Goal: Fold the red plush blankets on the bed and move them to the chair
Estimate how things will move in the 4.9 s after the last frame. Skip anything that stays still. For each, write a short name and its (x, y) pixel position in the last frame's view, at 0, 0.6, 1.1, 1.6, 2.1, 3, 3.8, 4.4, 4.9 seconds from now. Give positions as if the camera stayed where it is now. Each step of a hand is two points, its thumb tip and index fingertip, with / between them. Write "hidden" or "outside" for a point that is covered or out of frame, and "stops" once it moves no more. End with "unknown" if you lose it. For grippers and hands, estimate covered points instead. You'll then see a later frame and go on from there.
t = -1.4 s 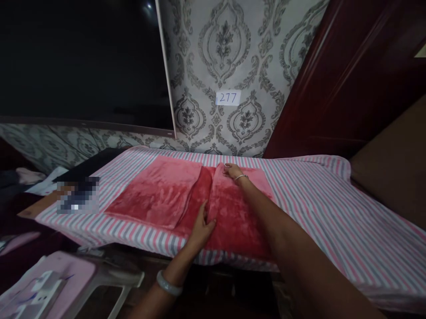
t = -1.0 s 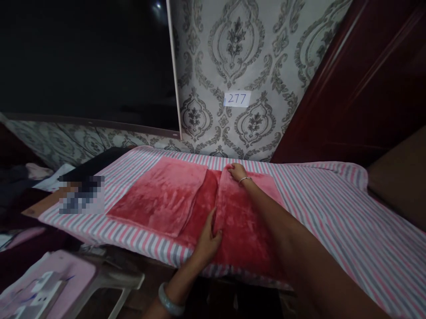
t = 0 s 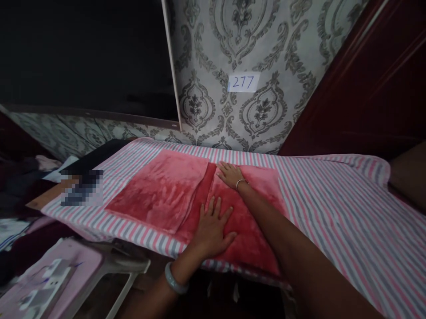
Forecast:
red plush blanket: (202, 200) (202, 200) (200, 202) (197, 199) (197, 196) (207, 201) (210, 201) (208, 198) (208, 198)
left hand: (235, 234)/(233, 207) (232, 228)/(231, 206) (183, 220)/(185, 205) (179, 220)/(186, 212) (190, 211)/(192, 194) (201, 216)/(204, 205) (208, 215)/(213, 197) (248, 242)/(241, 212) (233, 240)/(232, 218)
right hand: (217, 173)/(216, 165) (220, 177)/(216, 168) (202, 171)/(204, 166) (200, 170)/(197, 161) (193, 169)/(197, 157) (263, 185)/(259, 178) (275, 198)/(281, 192) (247, 186)/(251, 175) (244, 181)/(249, 172)

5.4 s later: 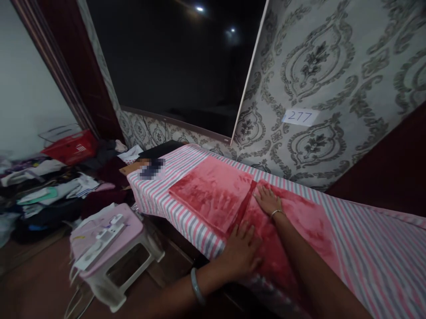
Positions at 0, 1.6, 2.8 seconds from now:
red plush blanket: (245, 206) (284, 216) (293, 227)
left hand: (264, 263)/(264, 242) (333, 270)/(331, 264) (303, 301)/(316, 312)
right hand: (255, 193)/(257, 187) (337, 215)/(311, 210) (342, 250)/(340, 242)

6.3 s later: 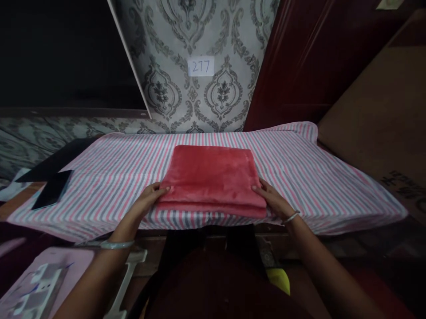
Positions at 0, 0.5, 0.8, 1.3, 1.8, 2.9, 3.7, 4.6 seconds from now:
left hand: (172, 185)/(168, 185) (225, 205)/(238, 190) (230, 187)/(237, 182) (237, 188)/(244, 185) (241, 203)/(247, 198) (200, 188)/(197, 172) (230, 213)/(228, 196) (208, 190)/(202, 174)
right hand: (251, 184)/(248, 175) (253, 188)/(253, 178) (263, 181)/(257, 178) (245, 145)/(241, 149) (242, 151)/(242, 154) (260, 185)/(259, 173) (220, 160)/(217, 150) (235, 196)/(233, 181)

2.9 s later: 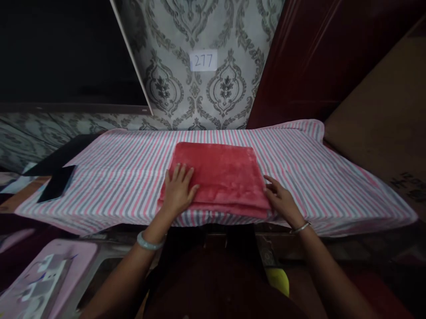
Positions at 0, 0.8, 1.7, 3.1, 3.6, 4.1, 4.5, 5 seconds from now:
left hand: (200, 186)/(197, 170) (230, 212)/(229, 195) (208, 188)/(203, 171) (205, 205)/(205, 191) (195, 201)/(194, 187) (192, 203)/(190, 190) (191, 202)/(190, 190) (221, 206)/(222, 190)
right hand: (261, 185)/(260, 172) (221, 158)/(218, 148) (236, 195)/(233, 179) (200, 157)/(198, 149) (185, 170)/(178, 161) (185, 155)/(182, 147) (185, 153)/(184, 145) (207, 175)/(200, 167)

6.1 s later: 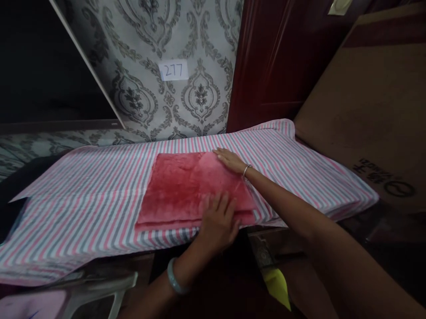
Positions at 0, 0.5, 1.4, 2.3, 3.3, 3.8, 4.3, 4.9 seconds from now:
left hand: (237, 220)/(236, 200) (245, 227)/(246, 204) (211, 198)/(220, 185) (201, 170)/(203, 158) (179, 169)/(181, 160) (180, 165)/(179, 155) (235, 233)/(242, 207) (233, 230)/(241, 208)

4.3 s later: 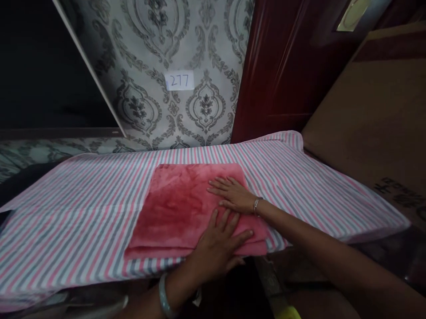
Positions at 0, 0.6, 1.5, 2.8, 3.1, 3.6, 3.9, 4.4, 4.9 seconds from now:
left hand: (244, 263)/(252, 231) (241, 259)/(250, 232) (225, 255)/(222, 228) (200, 250)/(193, 224) (200, 251)/(193, 224) (179, 246)/(176, 224) (179, 247)/(175, 226) (179, 244)/(175, 224) (220, 246)/(219, 222)
right hand: (216, 202)/(206, 188) (225, 168)/(221, 165) (198, 176)/(194, 168) (175, 180)/(171, 171) (175, 180)/(173, 169) (158, 210)/(148, 204) (158, 182)/(158, 176) (157, 173)/(159, 163) (199, 203)/(189, 190)

